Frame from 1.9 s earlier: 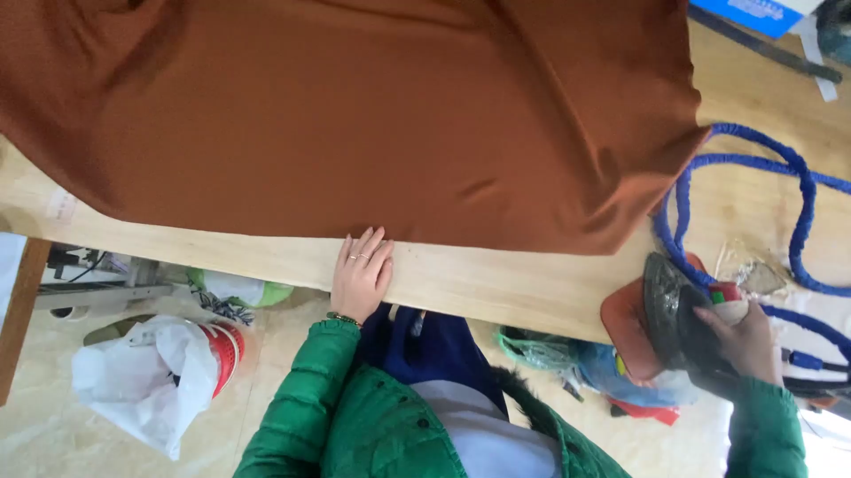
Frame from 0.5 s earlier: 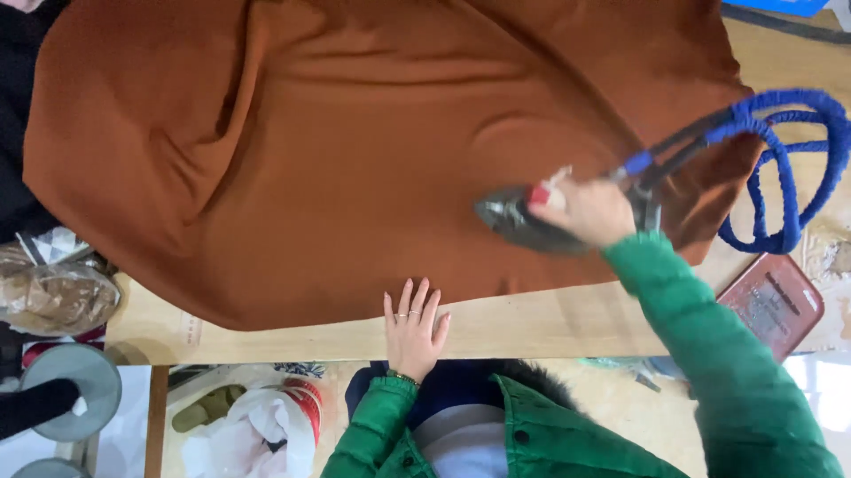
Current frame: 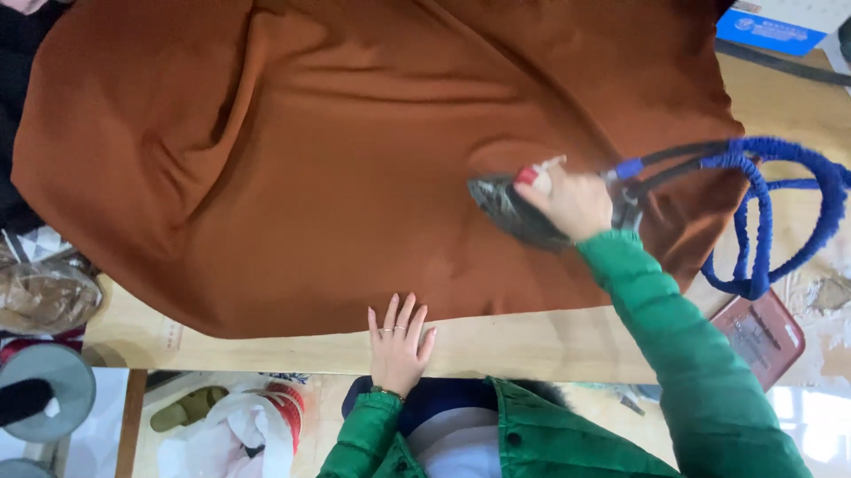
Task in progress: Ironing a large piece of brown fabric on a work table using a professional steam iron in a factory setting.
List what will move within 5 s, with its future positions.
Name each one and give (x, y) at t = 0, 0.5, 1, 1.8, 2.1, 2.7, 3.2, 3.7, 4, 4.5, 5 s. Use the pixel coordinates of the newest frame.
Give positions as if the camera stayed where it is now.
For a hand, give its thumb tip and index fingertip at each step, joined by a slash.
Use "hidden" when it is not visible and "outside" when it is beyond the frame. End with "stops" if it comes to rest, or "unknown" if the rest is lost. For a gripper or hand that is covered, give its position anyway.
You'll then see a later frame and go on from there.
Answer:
steam iron with blue hose: (548, 208) (543, 163) (523, 290) (448, 312) (438, 314) (370, 319) (365, 325) (331, 312) (347, 317) (355, 207) (365, 196)
left hand: (434, 328)/(426, 308) (428, 331)/(423, 312) (428, 330)/(421, 312) (411, 372)/(413, 363) (398, 379)/(399, 372) (384, 387)/(385, 379) (375, 384)/(376, 376) (375, 374)/(377, 363) (369, 365)/(371, 354) (367, 330)/(349, 308) (366, 325)/(349, 308)
right hand: (520, 190)/(558, 162) (508, 139)/(544, 128) (491, 303)/(514, 268) (412, 333)/(436, 300) (405, 335)/(425, 292) (332, 340)/(355, 302) (327, 346)/(349, 309) (289, 327)/(314, 294) (303, 329)/(334, 295) (303, 198)/(341, 171) (315, 181)/(356, 155)

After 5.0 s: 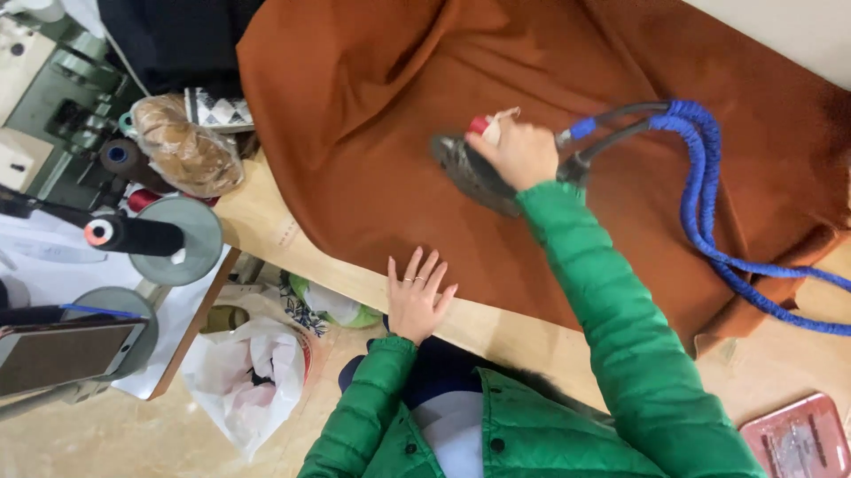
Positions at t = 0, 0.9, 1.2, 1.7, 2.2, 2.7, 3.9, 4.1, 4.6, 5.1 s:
steam iron with blue hose: (500, 170) (596, 199) (592, 142) (581, 145) (538, 143) (545, 103) (407, 252) (407, 252) (404, 223) (423, 200)
left hand: (457, 285)/(447, 264) (449, 281)/(443, 266) (497, 308)/(492, 275) (496, 300)/(488, 273) (495, 298)/(486, 277) (488, 298)/(480, 287) (501, 320)/(490, 321) (500, 319)/(489, 320) (499, 312)/(491, 311) (497, 303)/(487, 296)
right hand: (466, 139)/(505, 131) (566, 178)/(603, 168) (566, 106)/(598, 106) (553, 117)/(585, 115) (506, 117)/(541, 111) (518, 62)/(554, 63) (362, 253)/(394, 228) (362, 254)/(395, 227) (362, 221)/(396, 197) (381, 187)/(415, 170)

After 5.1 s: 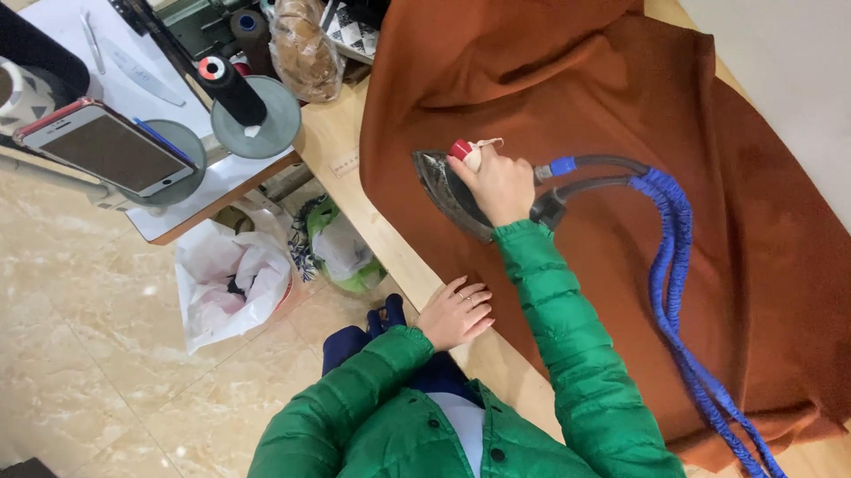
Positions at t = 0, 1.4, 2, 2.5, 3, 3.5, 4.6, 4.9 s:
steam iron with blue hose: (479, 193) (486, 170) (488, 245) (558, 162) (595, 138) (608, 131) (559, 310) (591, 288)
right hand: (449, 161)/(485, 163) (459, 140)/(499, 139) (450, 230)/(489, 223) (540, 122)/(574, 133) (582, 93)/(614, 101) (602, 82)/(629, 95) (536, 285)/(580, 282) (577, 259)/(614, 268)

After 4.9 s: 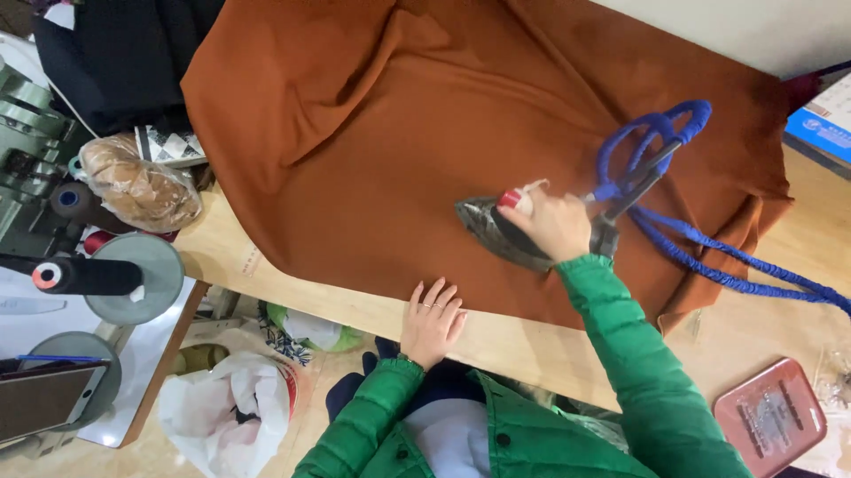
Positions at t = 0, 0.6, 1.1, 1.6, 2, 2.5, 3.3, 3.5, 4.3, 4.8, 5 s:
steam iron with blue hose: (529, 228) (530, 167) (535, 106) (538, 153) (579, 273) (599, 296) (565, 226) (542, 254) (520, 288) (493, 263) (481, 223)
left hand: (465, 311)/(460, 300) (466, 311)/(459, 295) (463, 310)/(452, 294) (456, 304)/(451, 292) (460, 300)/(458, 285) (461, 302)/(460, 288) (452, 302)/(453, 290) (440, 303)/(446, 293) (395, 290)/(396, 278) stops
right hand: (502, 212)/(537, 199) (501, 143)/(535, 138) (507, 70)/(536, 78) (508, 133)/(535, 120) (543, 276)/(569, 242) (566, 301)/(595, 284) (534, 215)/(567, 192) (507, 252)/(536, 222) (490, 300)/(513, 273) (457, 264)/(486, 230) (445, 216)/(479, 182)

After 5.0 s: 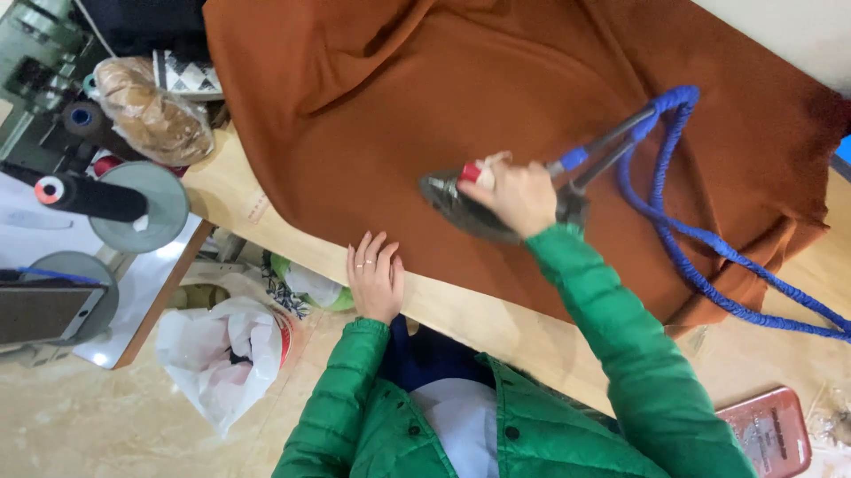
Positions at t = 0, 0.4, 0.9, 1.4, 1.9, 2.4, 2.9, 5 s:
large brown fabric: (505, 133) (505, 133) (505, 133) (505, 133) (505, 133) (505, 133) (505, 133) (487, 279)
steam iron with blue hose: (497, 200) (468, 202) (454, 252) (439, 246) (407, 241) (438, 234) (585, 318) hidden
left hand: (397, 255)/(397, 245) (389, 259)/(388, 241) (359, 260)/(362, 241) (329, 280)/(323, 264) (318, 290)/(312, 275) (354, 285)/(348, 270) (323, 242)/(308, 238) (172, 219)/(185, 198)
right hand: (462, 188)/(503, 157) (432, 188)/(473, 174) (417, 251)/(447, 219) (399, 251)/(431, 213) (372, 245)/(404, 219) (406, 231)/(438, 210) (559, 319)/(578, 295) unknown

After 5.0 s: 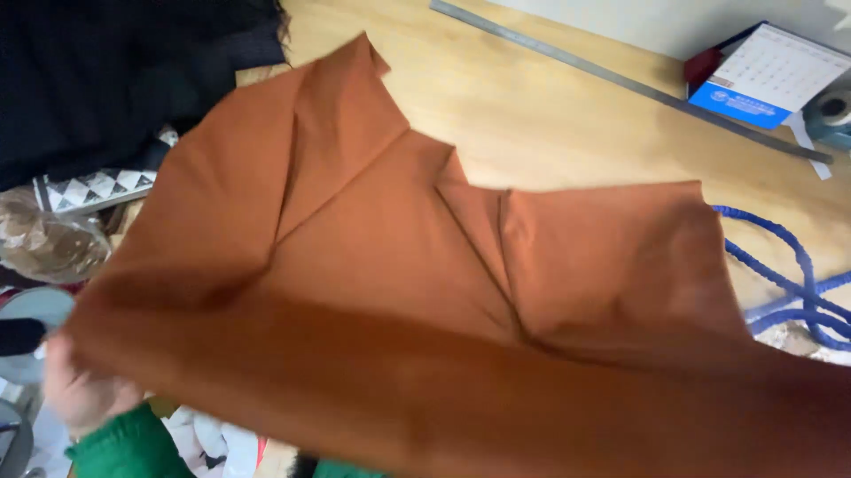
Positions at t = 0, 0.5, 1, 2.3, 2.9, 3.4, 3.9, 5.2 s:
large brown fabric: (419, 305) (468, 103) (420, 125) (418, 178) (413, 185) (398, 192) stops
steam iron with blue hose: hidden (733, 376) (733, 376) (733, 376) (733, 376) (733, 376) (720, 375) (494, 202)
left hand: (69, 340)/(79, 315) outside/(128, 17) (4, 158)/(0, 134) (381, 289)/(378, 273) (360, 266)/(347, 237) (447, 331)/(447, 305) (459, 309)/(462, 284) (422, 327)/(417, 315)

